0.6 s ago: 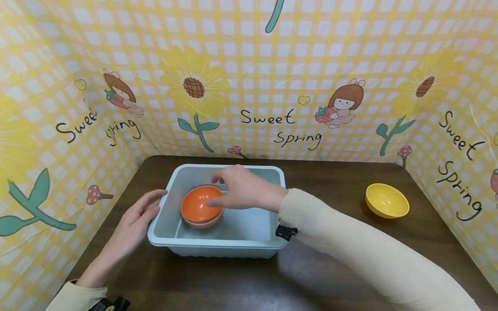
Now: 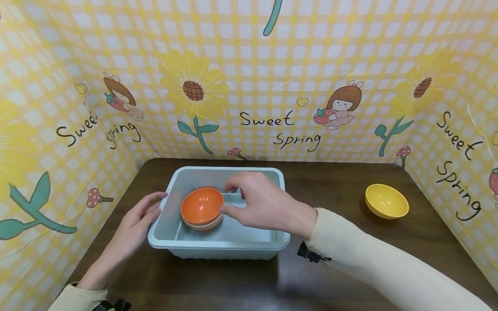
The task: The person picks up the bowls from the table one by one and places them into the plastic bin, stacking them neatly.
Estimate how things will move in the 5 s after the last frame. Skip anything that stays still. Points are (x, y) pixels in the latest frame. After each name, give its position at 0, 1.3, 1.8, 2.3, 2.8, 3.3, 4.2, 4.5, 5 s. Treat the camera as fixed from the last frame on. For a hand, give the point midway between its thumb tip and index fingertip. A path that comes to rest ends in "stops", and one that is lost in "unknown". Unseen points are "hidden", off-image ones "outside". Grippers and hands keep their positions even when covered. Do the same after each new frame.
right hand: (215, 203) (290, 216) (310, 216) (330, 214) (340, 212) (352, 207) (374, 197) stops

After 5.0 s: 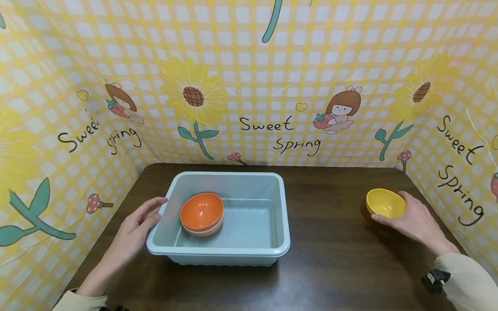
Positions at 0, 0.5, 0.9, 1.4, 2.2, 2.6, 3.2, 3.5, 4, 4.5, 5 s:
yellow bowl: (386, 205) (386, 204) (386, 205) (386, 205) (383, 203) (381, 202) (379, 202) (376, 202) (371, 202) (362, 202) (353, 202)
right hand: (376, 202) (378, 202) (378, 203) (378, 203) (373, 200) (372, 199) (369, 199) (365, 199) (360, 197) (351, 198) (342, 199)

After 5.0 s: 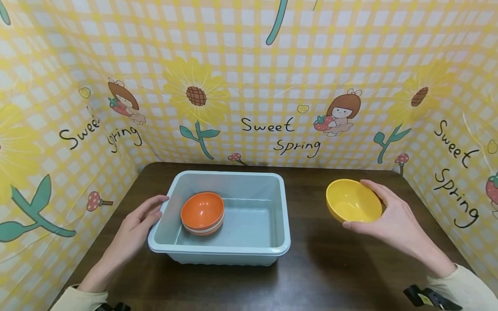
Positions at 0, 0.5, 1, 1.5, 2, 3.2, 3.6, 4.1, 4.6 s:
yellow bowl: (353, 202) (342, 196) (327, 191) (312, 190) (298, 186) (262, 183) (251, 181) (235, 182) (219, 180)
right hand: (342, 199) (331, 193) (315, 190) (300, 188) (288, 185) (254, 181) (243, 179) (228, 180) (214, 177)

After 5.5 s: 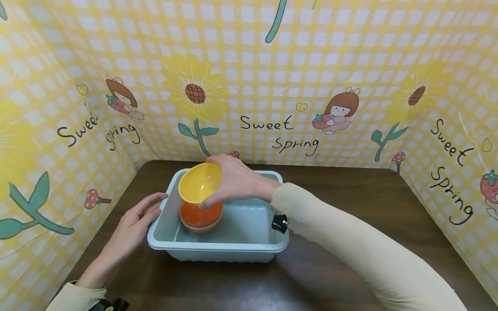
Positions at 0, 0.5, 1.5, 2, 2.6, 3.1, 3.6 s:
yellow bowl: (200, 184) (201, 187) (200, 199) (199, 201) stops
right hand: (196, 180) (196, 183) (194, 197) (193, 198) (192, 203) stops

